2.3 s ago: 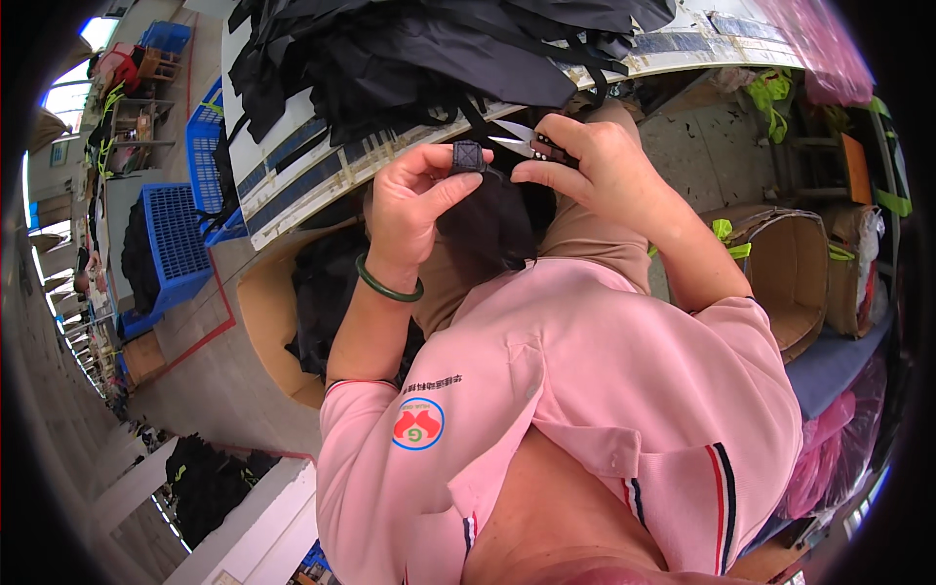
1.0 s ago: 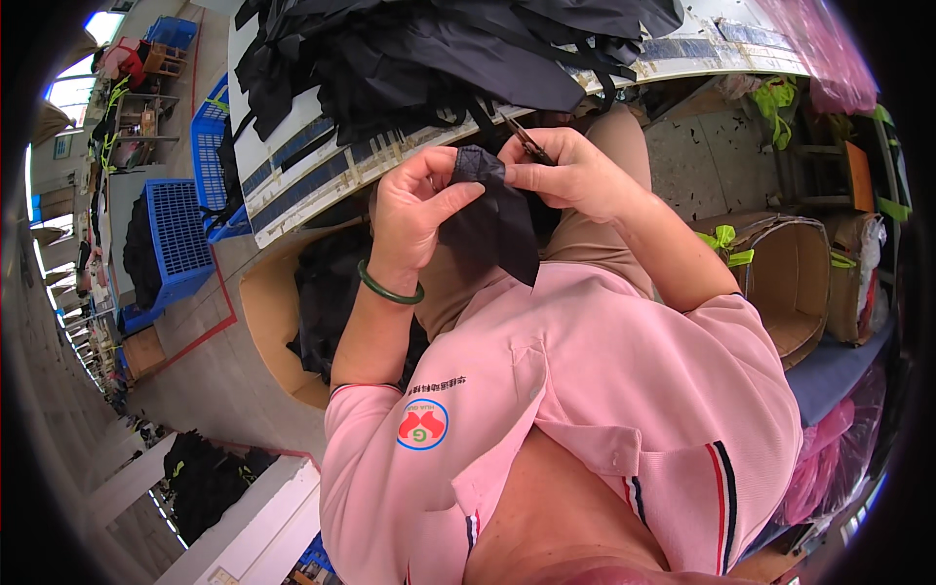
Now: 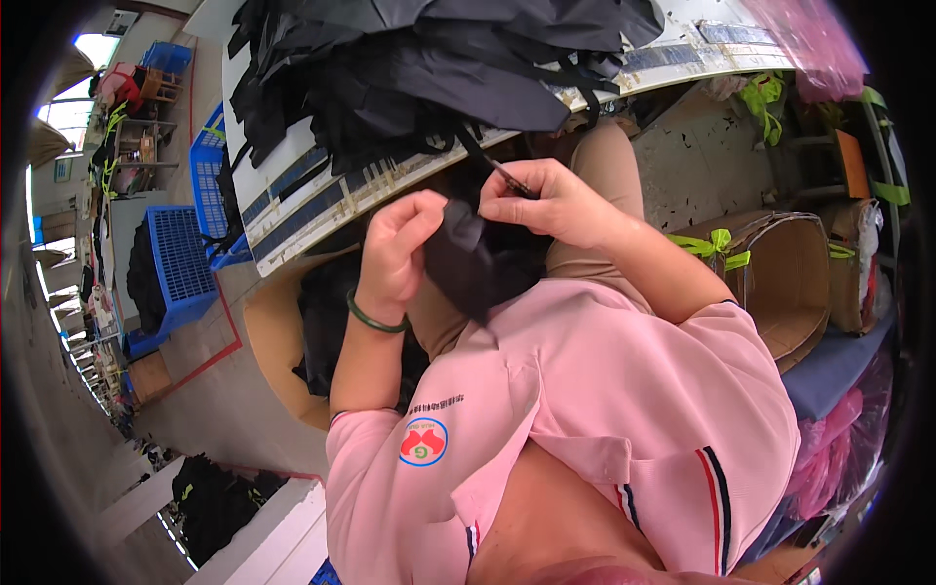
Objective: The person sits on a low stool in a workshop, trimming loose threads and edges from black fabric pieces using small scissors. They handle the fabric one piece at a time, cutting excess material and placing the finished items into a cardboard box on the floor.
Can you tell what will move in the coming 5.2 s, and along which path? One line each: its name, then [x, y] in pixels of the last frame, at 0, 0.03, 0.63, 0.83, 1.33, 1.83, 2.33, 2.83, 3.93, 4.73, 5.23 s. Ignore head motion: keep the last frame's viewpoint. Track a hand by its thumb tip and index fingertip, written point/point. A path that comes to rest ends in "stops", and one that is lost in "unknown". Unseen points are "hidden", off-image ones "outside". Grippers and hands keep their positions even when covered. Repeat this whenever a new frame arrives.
small thread snips: [515, 183] [516, 178] [510, 196] [509, 202] [504, 215] [512, 179] [515, 111] [496, 158] [457, 127] [458, 185] [458, 227]
black fabric piece: [462, 256] [448, 266] [362, 316] hidden hidden hidden hidden hidden hidden hidden hidden
black fabric piece: hidden hidden outside outside [438, 131] [346, 200] [410, 225] [448, 239] [435, 289] [445, 304] [422, 310]
left hand: [434, 221]/[443, 226] [427, 228]/[433, 236] [399, 335]/[389, 335] [390, 238]/[397, 239] [421, 122]/[422, 105] [397, 293]/[358, 230] [297, 247]/[280, 224] [443, 228]/[417, 196] [408, 263]/[403, 243] [425, 277]/[415, 261] [407, 286]/[418, 279]
right hand: [490, 207]/[493, 203] [492, 199]/[495, 195] [416, 11]/[448, 19] [412, 18]/[440, 26] [487, 227]/[504, 212] [454, 227]/[474, 171] [454, 162]/[490, 153] [449, 199]/[470, 182] [421, 156]/[422, 139] [412, 219]/[407, 211] [448, 270]/[449, 262]

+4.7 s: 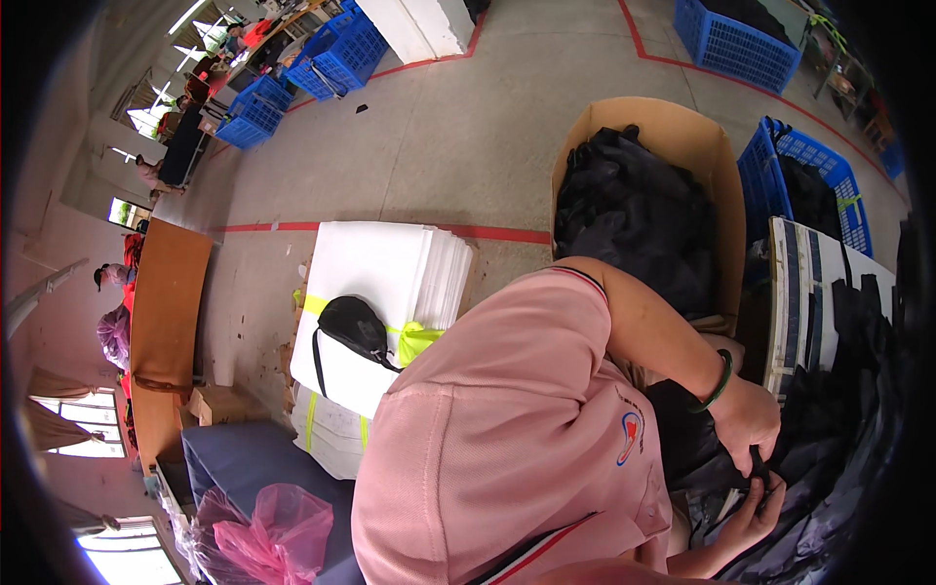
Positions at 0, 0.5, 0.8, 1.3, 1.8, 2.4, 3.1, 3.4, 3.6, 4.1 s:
small thread snips: [755, 527] [745, 524] [726, 543] [711, 545] [720, 540] [721, 534] [715, 515] [716, 515] [714, 517] [707, 530]
black fabric piece: [702, 446] [727, 461] [700, 513] [702, 524] [705, 520] [707, 515] [719, 506] [718, 509] [718, 508] [711, 504]
left hand: [740, 478]/[745, 461] [743, 455]/[737, 457] [713, 511]/[713, 513] [710, 518]/[721, 520] [720, 509]/[726, 509] [716, 503]/[725, 506] [718, 499]/[730, 498] [713, 503]/[727, 499] [710, 504]/[725, 498] [708, 503]/[719, 508]
right hand: [763, 481]/[767, 476] [737, 507]/[735, 500] [725, 525]/[722, 524] [719, 528]/[722, 530] [723, 528]/[723, 521] [719, 525]/[722, 521] [713, 513]/[701, 510] [713, 515]/[702, 511] [712, 516]/[701, 512] [708, 529]/[690, 522]

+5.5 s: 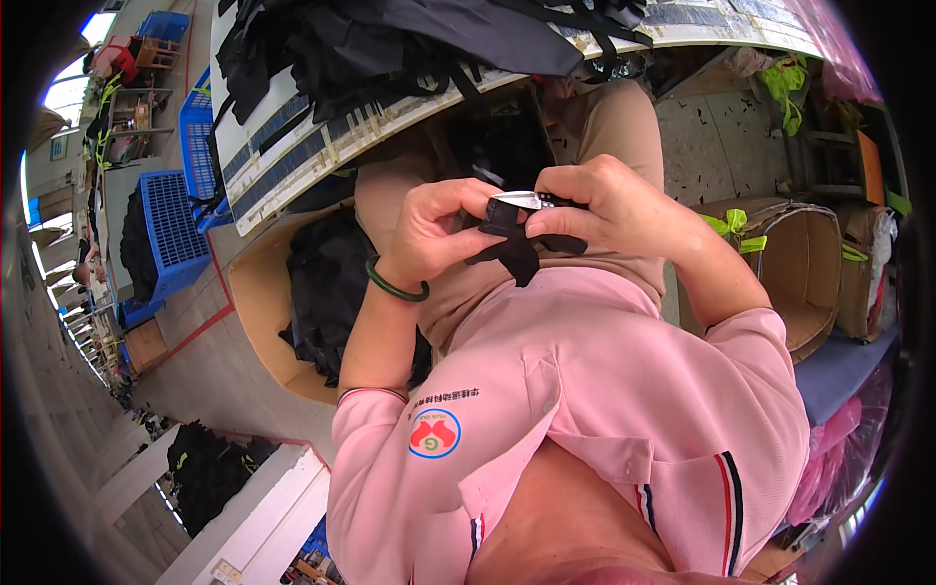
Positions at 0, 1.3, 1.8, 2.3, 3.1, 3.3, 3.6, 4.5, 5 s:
small thread snips: [532, 200] [527, 242] [528, 209] [528, 200] [565, 100] [516, 22] [525, 38] [567, 127] [523, 134]
black fabric piece: [509, 243] [490, 298] [503, 232] [506, 232] [426, 212] [366, 324] hidden hidden hidden
black fabric piece: hidden hidden hidden hidden hidden outside outside [408, 176] [420, 211]
left hand: [500, 241]/[501, 224] [484, 275]/[499, 266] [491, 214]/[496, 197] [496, 214]/[495, 202] [380, 276]/[372, 271] [394, 350]/[384, 345] [382, 312]/[368, 314] [363, 207]/[351, 143] [362, 231]/[369, 176]
right hand: [532, 234]/[555, 212] [538, 274]/[557, 241] [526, 246]/[555, 211] [522, 236]/[552, 212] [553, 118]/[573, 102] [496, 35]/[517, 19] outside [500, 162]/[506, 117] [489, 204]/[498, 176]

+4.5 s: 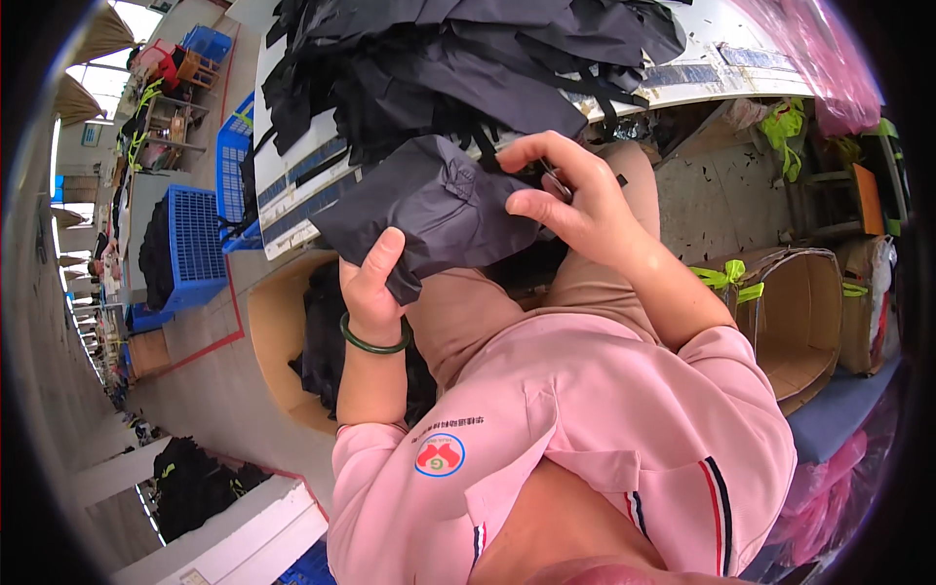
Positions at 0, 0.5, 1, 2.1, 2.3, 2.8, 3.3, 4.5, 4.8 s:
small thread snips: [557, 180] [524, 186] [528, 187] [514, 211] [504, 212] [519, 190] [511, 182] [487, 230] [483, 229]
black fabric piece: [431, 212] [439, 242] [445, 230] [468, 274] [488, 275] [484, 237] [487, 241] [467, 211] [469, 209]
left hand: [392, 237]/[386, 185] [389, 258]/[397, 215] [441, 244]/[412, 203] [460, 242]/[475, 221] [510, 238]/[516, 205] [485, 243]/[479, 223] [470, 237]/[466, 223] [453, 225]/[447, 212] [468, 233]/[458, 222]
right hand: [503, 207]/[510, 172] [494, 242]/[503, 220] [483, 233]/[502, 218] [481, 252]/[484, 243] [476, 243]/[477, 234] [484, 213]/[487, 202] [487, 213]/[483, 212] [480, 255]/[494, 266] [472, 257]/[500, 252]

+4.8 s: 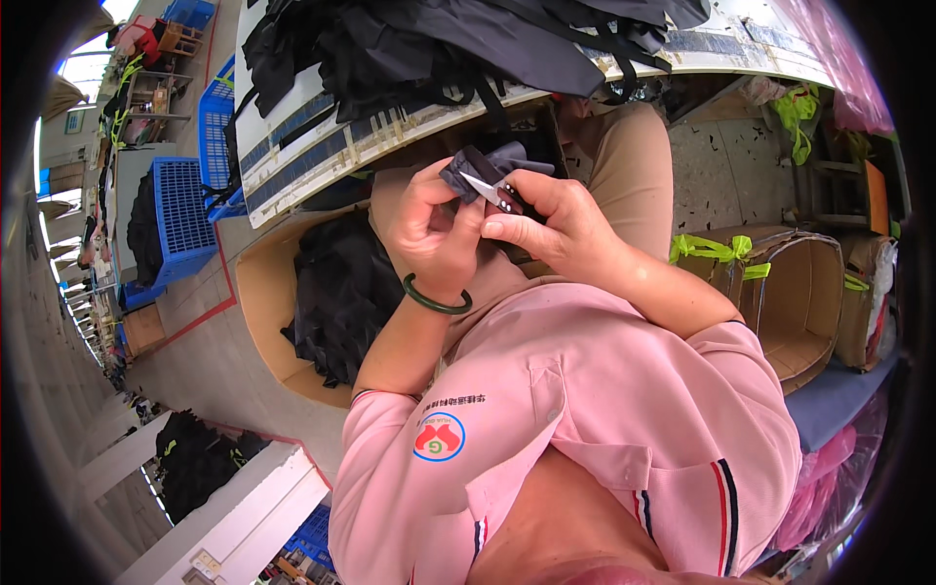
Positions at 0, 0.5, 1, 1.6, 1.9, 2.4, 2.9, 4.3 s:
small thread snips: [496, 195] [506, 192] [527, 189] [531, 202] [539, 207] [539, 236] [535, 242] [531, 202]
black fabric piece: [483, 173] [492, 178] [498, 216] [510, 242] [507, 248] [490, 290] [488, 298] [510, 233]
left hand: [477, 198]/[467, 186] [485, 200]/[475, 191] [482, 213]/[478, 196] [496, 235]/[503, 216] [495, 240]/[499, 225] [481, 262]/[496, 256] [483, 270]/[503, 266] [503, 211]/[504, 194]
right hand: [484, 228]/[514, 221] [491, 221]/[520, 219] [517, 221]/[539, 221] [525, 242]/[557, 216] [537, 246]/[560, 221] [548, 277]/[560, 235] [548, 275]/[562, 238] [524, 237]/[558, 212]

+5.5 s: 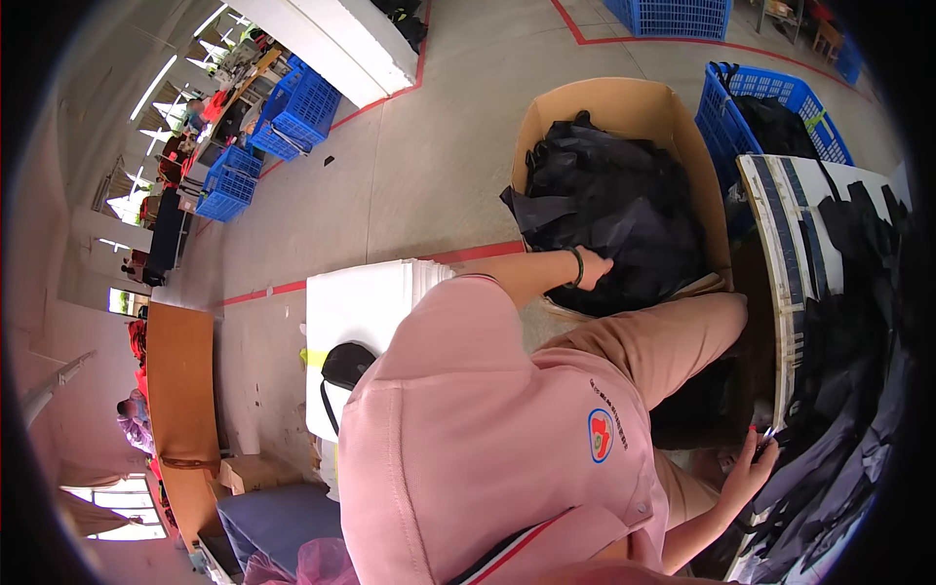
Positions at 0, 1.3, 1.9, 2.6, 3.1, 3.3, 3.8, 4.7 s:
small thread snips: [765, 440] [700, 476] [708, 465] [719, 482] [729, 496] [713, 496] [751, 488] [765, 502]
black fabric piece: hidden [884, 416] [882, 425] [772, 493] [756, 454] [765, 435] [802, 430] [785, 430]
left hand: [591, 284]/[603, 273] [885, 402]/[885, 380] [880, 408]/[884, 389] [719, 472]/[725, 478] [796, 417]/[774, 447] [789, 425]/[790, 425] [796, 454]/[810, 449] [776, 436]/[800, 425]
right hand: [759, 434]/[756, 444] [700, 468]/[699, 475] [708, 455]/[705, 459] [790, 500]/[790, 480] [727, 474]/[748, 465] [709, 476]/[731, 465] [748, 467]/[759, 463] [765, 483]/[772, 472]

